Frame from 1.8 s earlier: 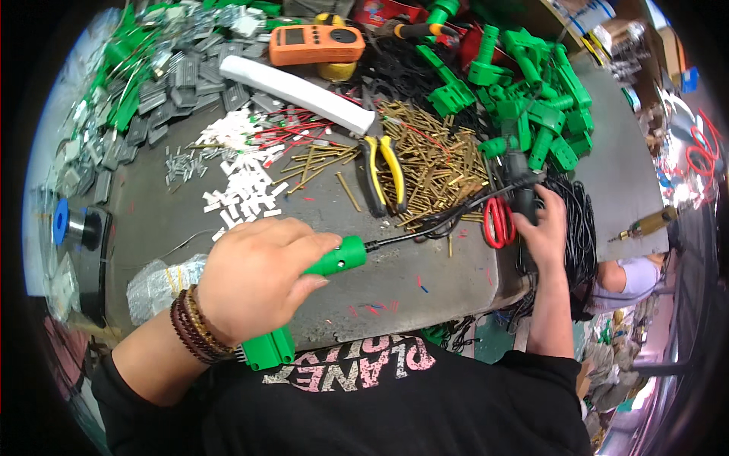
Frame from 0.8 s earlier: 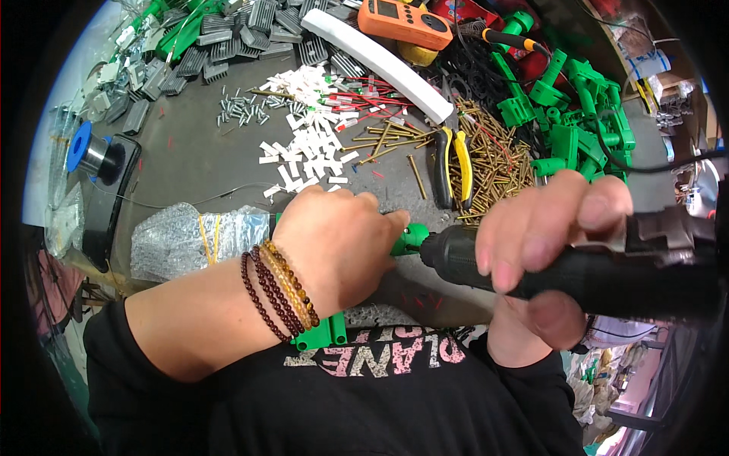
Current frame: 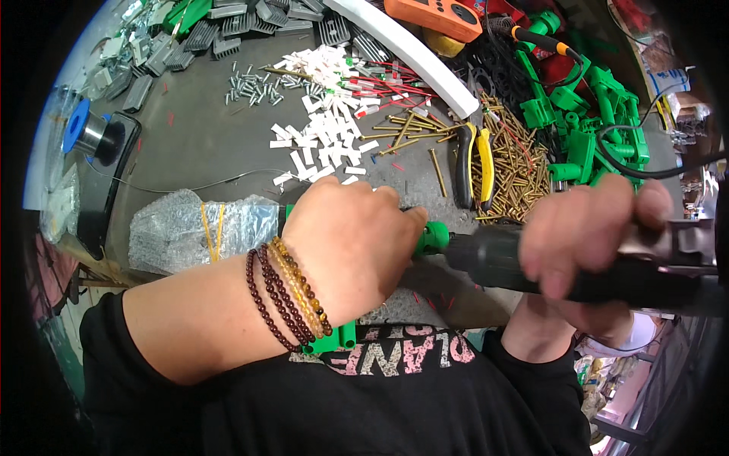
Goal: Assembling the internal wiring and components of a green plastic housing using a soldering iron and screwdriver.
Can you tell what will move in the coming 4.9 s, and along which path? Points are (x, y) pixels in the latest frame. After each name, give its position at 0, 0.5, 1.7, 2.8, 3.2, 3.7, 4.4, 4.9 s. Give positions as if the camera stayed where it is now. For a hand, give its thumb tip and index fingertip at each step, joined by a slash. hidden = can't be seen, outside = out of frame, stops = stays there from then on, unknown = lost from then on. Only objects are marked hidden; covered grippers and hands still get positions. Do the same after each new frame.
green plastic housing with black cord: (359, 260) (360, 259) (399, 251) (371, 261) (363, 264) (362, 269) (347, 267) (347, 266)
black electric screwdriver: (592, 268) (588, 249) (517, 451) (636, 423) (667, 280) (550, 194) (525, 244) (503, 258)
left hand: (400, 261)/(408, 217) (400, 252)/(410, 218) (409, 217)/(400, 211) (343, 251)/(336, 212) (347, 267)/(344, 214) (351, 252)/(340, 211) (294, 282)/(327, 209) (289, 280)/(325, 212)
right hand: (559, 370)/(633, 217) (600, 337)/(633, 183) outside unknown

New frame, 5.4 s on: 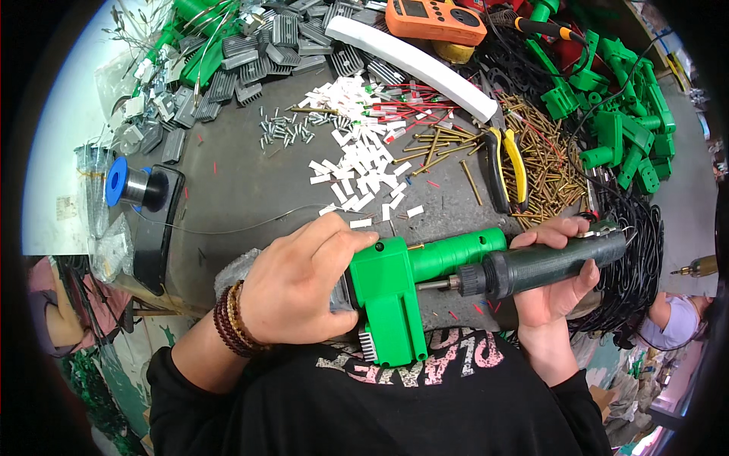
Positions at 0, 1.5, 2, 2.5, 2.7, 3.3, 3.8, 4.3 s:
green plastic housing with black cord: (393, 285) (390, 286) (389, 287) (391, 285) (391, 285) (366, 288) (239, 382) hidden
black electric screwdriver: (538, 264) (550, 244) (544, 238) (537, 229) (544, 233) (604, 200) (640, 209) (640, 209)
left hand: (350, 298)/(371, 241) (349, 308)/(381, 231) (349, 307)/(381, 230) (353, 303)/(383, 227) (354, 303)/(381, 227) (307, 316)/(300, 234) (242, 366)/(236, 349) (153, 319)/(152, 314)
right hand: (595, 273)/(587, 230) (608, 250)/(601, 208) (601, 239)/(593, 200) (599, 239)/(585, 189) (614, 263)/(600, 205) (593, 217)/(596, 195) (269, 402)/(228, 389) (306, 342)/(266, 326)

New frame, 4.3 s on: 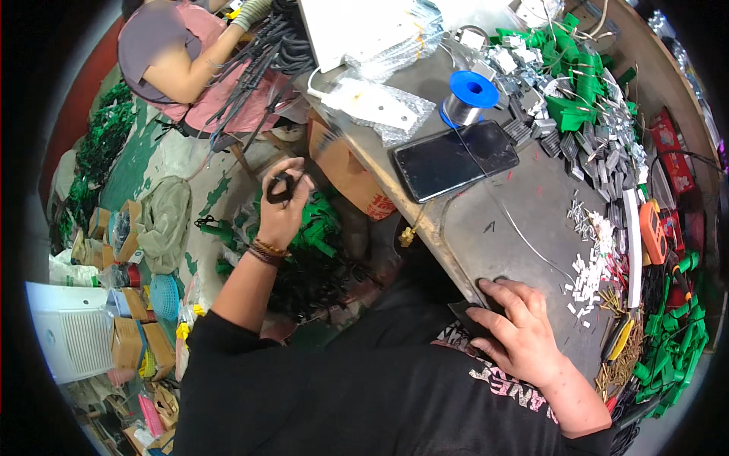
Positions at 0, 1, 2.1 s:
left hand: (304, 182)/(305, 178) (412, 46)/(385, 31) (559, 374)/(562, 367)
right hand: (478, 345)/(476, 314) (540, 390)/(552, 372) (574, 397)/(581, 386)

